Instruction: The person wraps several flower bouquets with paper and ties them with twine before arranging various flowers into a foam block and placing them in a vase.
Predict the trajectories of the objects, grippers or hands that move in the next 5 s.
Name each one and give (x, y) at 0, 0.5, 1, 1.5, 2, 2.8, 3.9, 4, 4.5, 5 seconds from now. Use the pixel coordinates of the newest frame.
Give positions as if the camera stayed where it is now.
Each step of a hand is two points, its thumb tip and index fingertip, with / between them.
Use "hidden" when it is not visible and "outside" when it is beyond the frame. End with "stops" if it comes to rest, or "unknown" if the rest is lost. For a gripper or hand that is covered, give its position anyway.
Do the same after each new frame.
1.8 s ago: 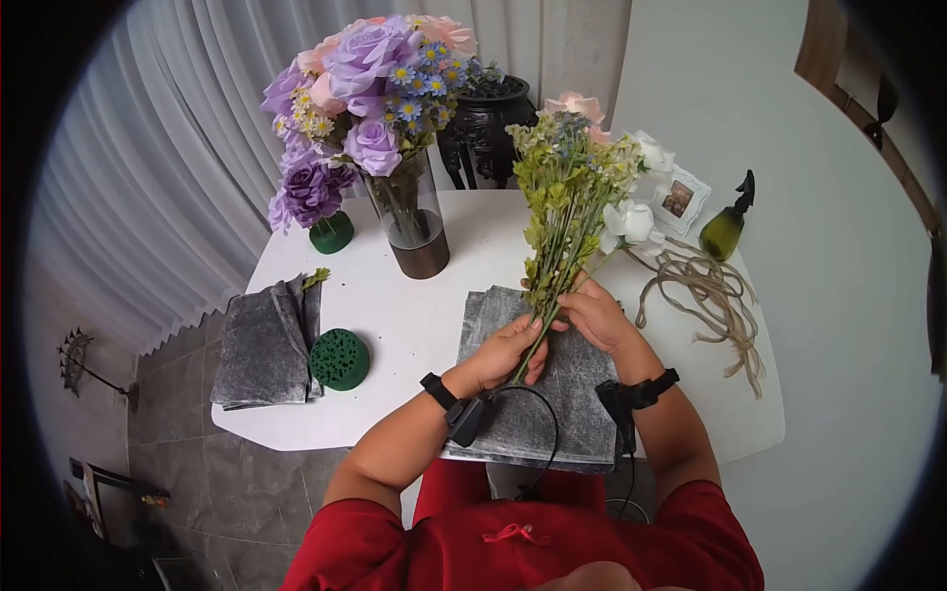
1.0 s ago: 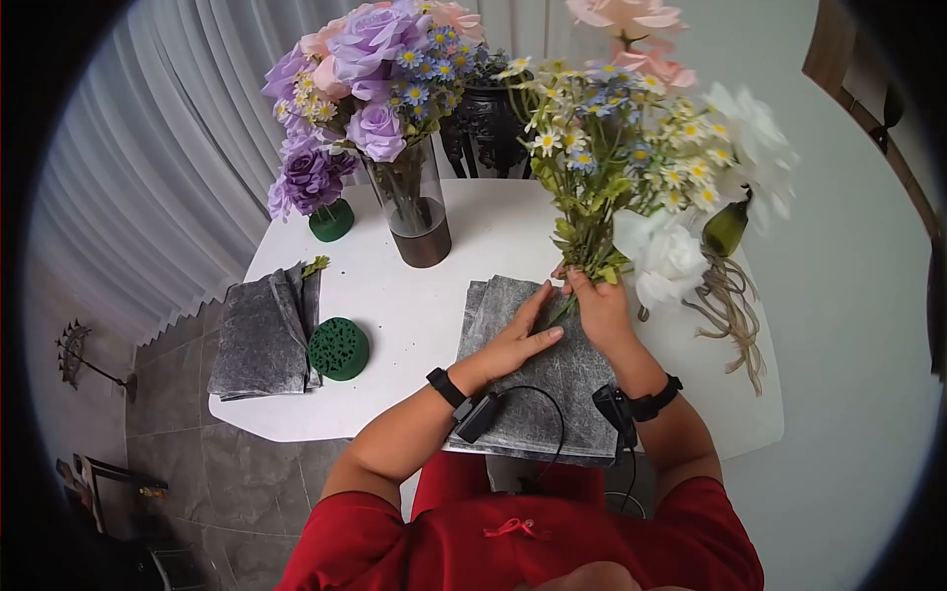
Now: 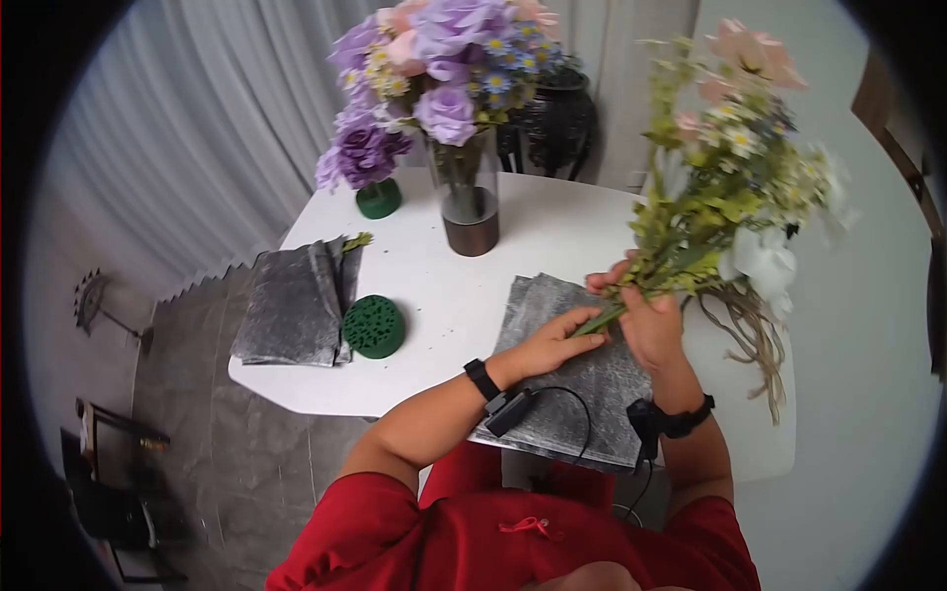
round green flower holder: (373, 327) (373, 327) (373, 327) (387, 321) (455, 325) (426, 327) stops
stack of gray wrapping paper: (570, 375) (570, 375) (570, 375) (570, 375) (570, 375) (570, 375) (570, 375) (570, 375) (589, 397) (640, 355)
pink rose stem: (732, 81) (655, 107) (746, 80) (760, 120) (762, 86) (374, 63) (561, 117) (583, 120) (612, 131) (625, 92)
white rose stem: (777, 244) (721, 206) (787, 243) (793, 262) (790, 246) (607, 159) (644, 299) (653, 301) (685, 313) (704, 263)
white daisy sprig: (747, 192) (674, 185) (742, 191) (745, 212) (747, 196) (529, 108) (565, 278) (591, 266) (628, 283) (640, 225)
blue daisy sprig: (732, 170) (659, 157) (756, 147) (760, 167) (741, 146) (391, 129) (502, 213) (536, 210) (576, 206) (581, 203)
white daisy sprig: (695, 170) (638, 178) (712, 164) (714, 178) (693, 166) (360, 156) (470, 246) (504, 235) (547, 257) (572, 226)
left hand: (601, 336)/(612, 320) (593, 317)/(602, 340) (570, 335)/(565, 298) (402, 344)/(385, 295) (463, 350)/(463, 299) (408, 338)/(418, 310) (492, 405)/(500, 410) (498, 403)/(505, 408) (512, 402)/(518, 406) (525, 363)/(531, 367)
right hand: (624, 281)/(616, 259) (612, 278)/(607, 252) (615, 292)/(614, 254) (627, 272)/(628, 247) (607, 283)/(605, 253) (405, 306)/(414, 289) (663, 391)/(684, 360) (665, 382)/(677, 363) (650, 371)/(661, 349) (694, 349)/(711, 320)

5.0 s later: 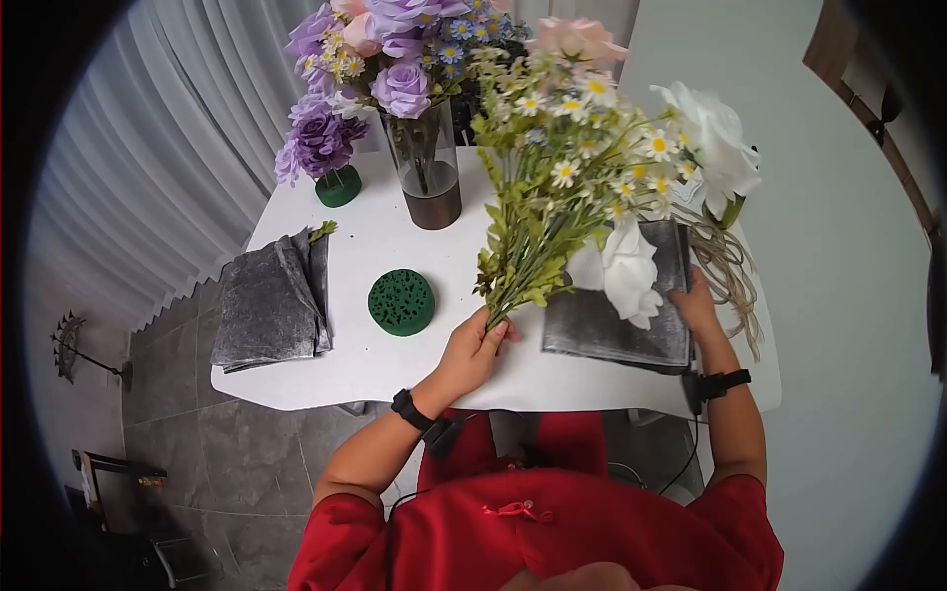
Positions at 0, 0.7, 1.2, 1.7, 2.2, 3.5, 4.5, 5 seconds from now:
pink rose stem: (574, 52) (731, 197) (589, 120) (424, 93) (419, 107) (374, 129) stops
white rose stem: (666, 207) (628, 180) (182, 243) (243, 291) (212, 277) (161, 362) (323, 118) (516, 4)
white daisy sprig: (599, 177) (597, 138) (224, 227) (237, 250) (248, 269) (254, 288) (419, 145) (622, 52)
blue daisy sprig: (540, 163) (379, 185) (263, 220) (264, 218) (264, 217) (219, 254) outside (700, 52)
white daisy sprig: (533, 185) (570, 127) (269, 241) (315, 274) (286, 259) (265, 251) (414, 93) outside
left hand: (503, 323)/(510, 326) (508, 314)/(521, 332) (356, 313)/(372, 309) (353, 328)/(367, 325) (348, 319)/(367, 314) (365, 368)/(394, 375) (409, 380)/(394, 337) (427, 301)/(420, 279)
right hand: (667, 295)/(679, 266) (534, 292)/(536, 261) (435, 245)/(431, 238) (386, 278)/(380, 257) (391, 272)/(391, 261) (370, 354)/(355, 326) (427, 353)/(413, 342) (514, 187)/(500, 195)

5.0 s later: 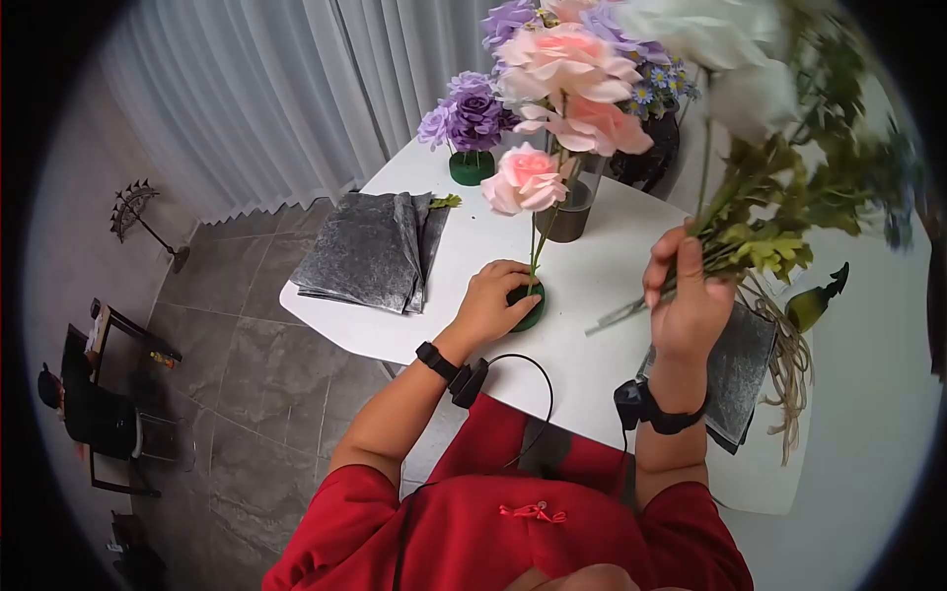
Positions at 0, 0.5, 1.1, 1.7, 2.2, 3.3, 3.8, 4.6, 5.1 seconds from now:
round green flower holder: (525, 301) (596, 317) (623, 321) (621, 332) (621, 332) (621, 318) stops
pink rose stem: (559, 133) (672, 160) (721, 177) (712, 177) (691, 159) (721, 159) stops
white rose stem: (718, 81) (798, 170) (820, 219) (788, 223) (757, 210) (761, 229) stops
white daisy sprig: (792, 163) (796, 250) (798, 277) (785, 294) (766, 286) (847, 386) (823, 298) (806, 358) (773, 410)
blue daisy sprig: (843, 185) (838, 267) (841, 283) (845, 288) (815, 269) (836, 378) (774, 262) (720, 187) (573, 106)
white daisy sprig: (792, 111) (794, 198) (797, 253) (774, 282) (748, 272) (826, 228) (637, 128) (672, 144) (552, 107)
left hand: (535, 304)/(534, 281) (604, 331)/(596, 294) (615, 353)/(628, 290) (608, 364)/(627, 298) (608, 366)/(627, 299) (602, 346)/(603, 316) (592, 333)/(637, 323) (596, 303)/(610, 329) (564, 251)/(584, 268)
right hand: (681, 237)/(664, 238) (705, 264)/(705, 258) (697, 289)/(696, 285) (679, 305)/(678, 307) (659, 309)/(659, 315) (701, 373)/(698, 356) (641, 306)/(629, 302) (689, 310)/(680, 293) (657, 331)/(660, 327)

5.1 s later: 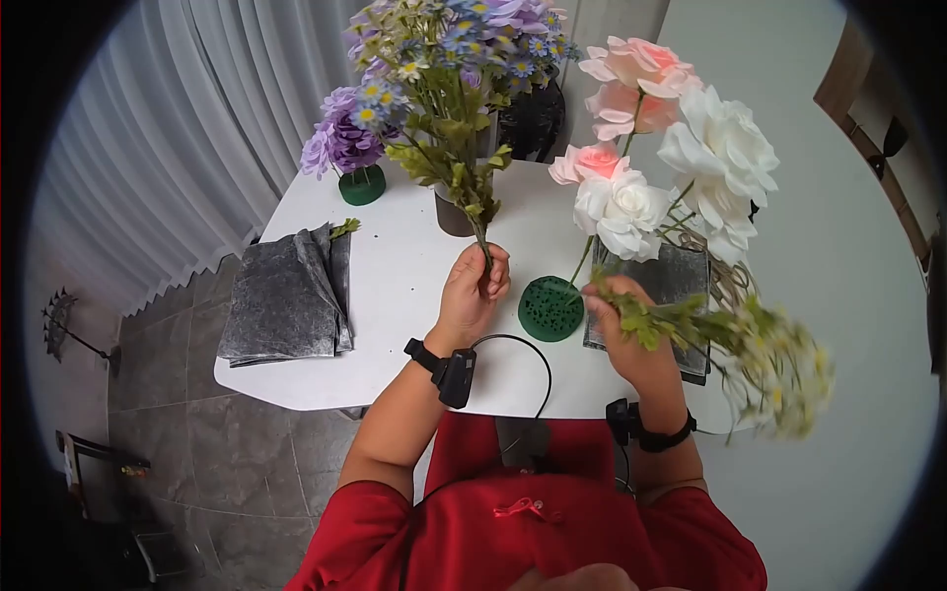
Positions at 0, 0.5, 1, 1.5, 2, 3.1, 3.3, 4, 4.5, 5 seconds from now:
pink rose stem: (621, 126) (621, 126) (621, 126) (588, 140) (669, 88) stops
white rose stem: (681, 185) (681, 185) (681, 185) (616, 147) (702, 199) (625, 172) stops
white daisy sprig: (732, 340) (692, 235) (736, 244) (675, 181) (707, 235) (619, 240) (622, 243) (730, 242) (744, 239) (718, 181)
blue daisy sprig: (451, 96) (512, 98) (400, 128) (517, 148) (576, 158) (550, 142) (550, 141) (546, 143) (547, 143) (532, 136)
white daisy sprig: (429, 103) (461, 112) (436, 136) (529, 155) (555, 152) (553, 121) (554, 120) (555, 122) (553, 122) (533, 107)
left hand: (475, 247)/(500, 257) (481, 256)/(500, 264) (519, 266)/(516, 263) (543, 299)/(533, 288) stops
right hand: (591, 299)/(593, 294) (580, 278)/(582, 277) (626, 275)/(633, 260) (597, 268)/(601, 266) (617, 271)/(618, 268) (566, 281)/(571, 277) (563, 287)/(572, 278) (635, 302)/(642, 287) (626, 279)/(635, 264) (619, 247)/(622, 237)

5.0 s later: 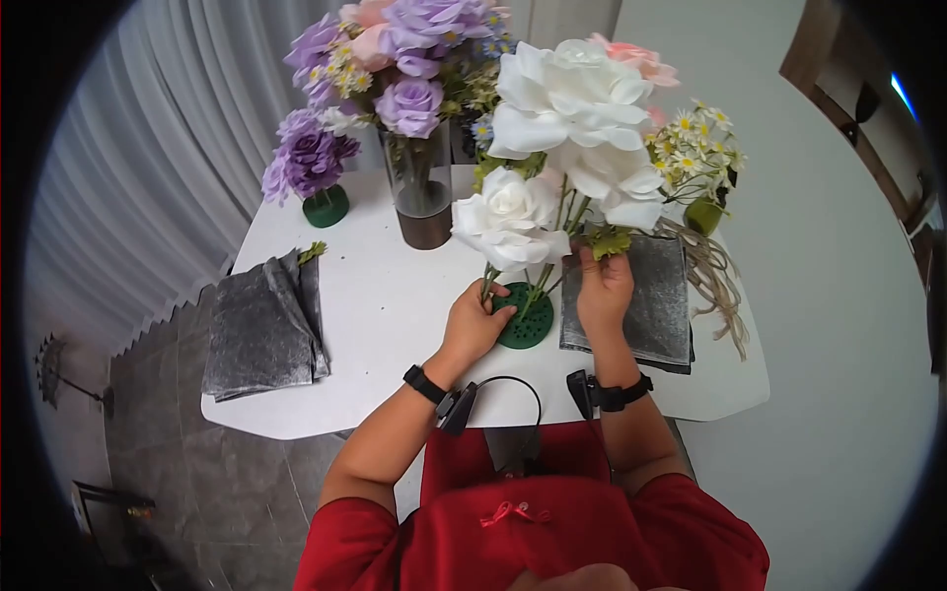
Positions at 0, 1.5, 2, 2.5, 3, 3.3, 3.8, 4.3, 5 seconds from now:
blue daisy sprig: (487, 140) (352, 187) (780, 248) (695, 202) (695, 194) (684, 184) (631, 180) (654, 178) (659, 196)
white daisy sprig: (485, 111) (262, 271) (361, 154) (371, 155) (397, 143) (398, 140) (391, 137) (393, 136) (413, 128)
left hand: (512, 310)/(500, 298) (455, 303)/(470, 303) (460, 281)/(474, 282) (476, 282)/(491, 285) (484, 286)/(498, 292) stops
right hand: (584, 246)/(587, 236) (448, 320)/(454, 285) (608, 340)/(601, 316) (587, 298)/(576, 285) (571, 287)/(563, 272) (567, 288)/(560, 274) (547, 301)/(544, 289) (561, 307)/(569, 284) (561, 304)/(561, 298)

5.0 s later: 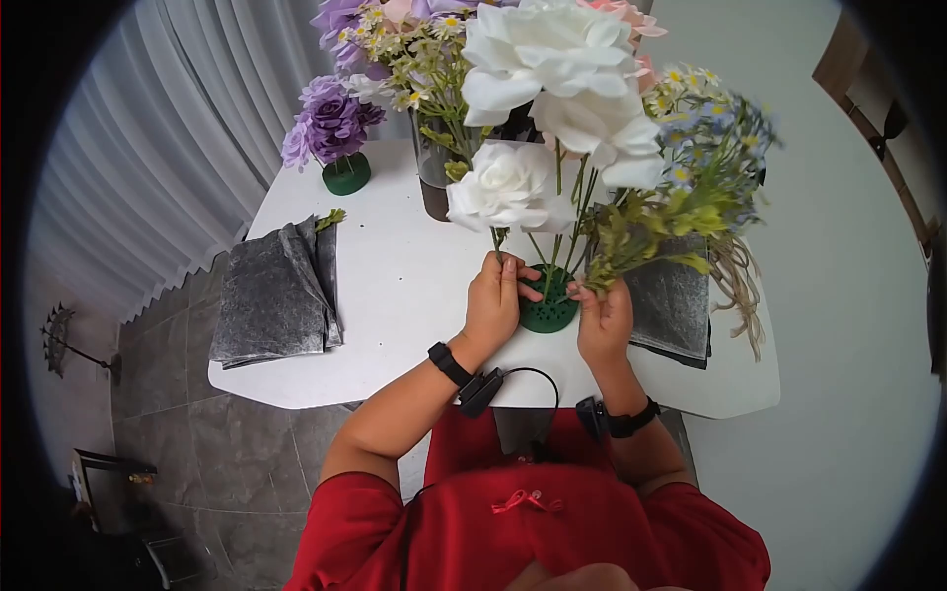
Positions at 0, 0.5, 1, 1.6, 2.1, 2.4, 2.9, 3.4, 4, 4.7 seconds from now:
round green flower holder: (547, 298) (539, 302) (536, 309) (552, 293) (552, 293) (552, 293) (559, 309) (567, 302) (570, 302) (560, 303)
pink rose stem: (629, 44) (629, 44) (629, 44) (629, 44) (629, 44) (629, 44) (629, 44) (599, 95) (573, 119) (553, 109)
white rose stem: (555, 130) (555, 130) (555, 130) (555, 130) (555, 130) (555, 130) (555, 130) (681, 175) (682, 181) (627, 156)
white daisy sprig: (678, 111) (678, 111) (678, 111) (678, 111) (678, 111) (678, 111) (678, 111) (649, 99) (629, 106) hidden
blue daisy sprig: (692, 185) (700, 199) (642, 202) (662, 215) (662, 215) (662, 215) (662, 215) (705, 207) (709, 211) hidden
white daisy sprig: (444, 96) (455, 102) (445, 94) (286, 202) (390, 195) (830, 282) (705, 241) (697, 220) (775, 236) (691, 211)
left hand: (511, 259)/(519, 267) (513, 262)/(522, 270) (516, 262)/(521, 270) (499, 292)/(512, 284) (537, 343)/(546, 321) (513, 273)/(514, 257) (524, 310)/(541, 267) (547, 338)/(547, 256) (558, 338)/(553, 259) (558, 338)/(553, 273)
right hand: (586, 285)/(586, 280) (566, 301)/(572, 287) (548, 308)/(554, 301) (557, 345)/(568, 325) (534, 324)/(544, 309) (672, 348)/(669, 322) (604, 320)/(602, 314) (630, 277)/(635, 257) (636, 308)/(646, 295) (579, 297)/(587, 290)

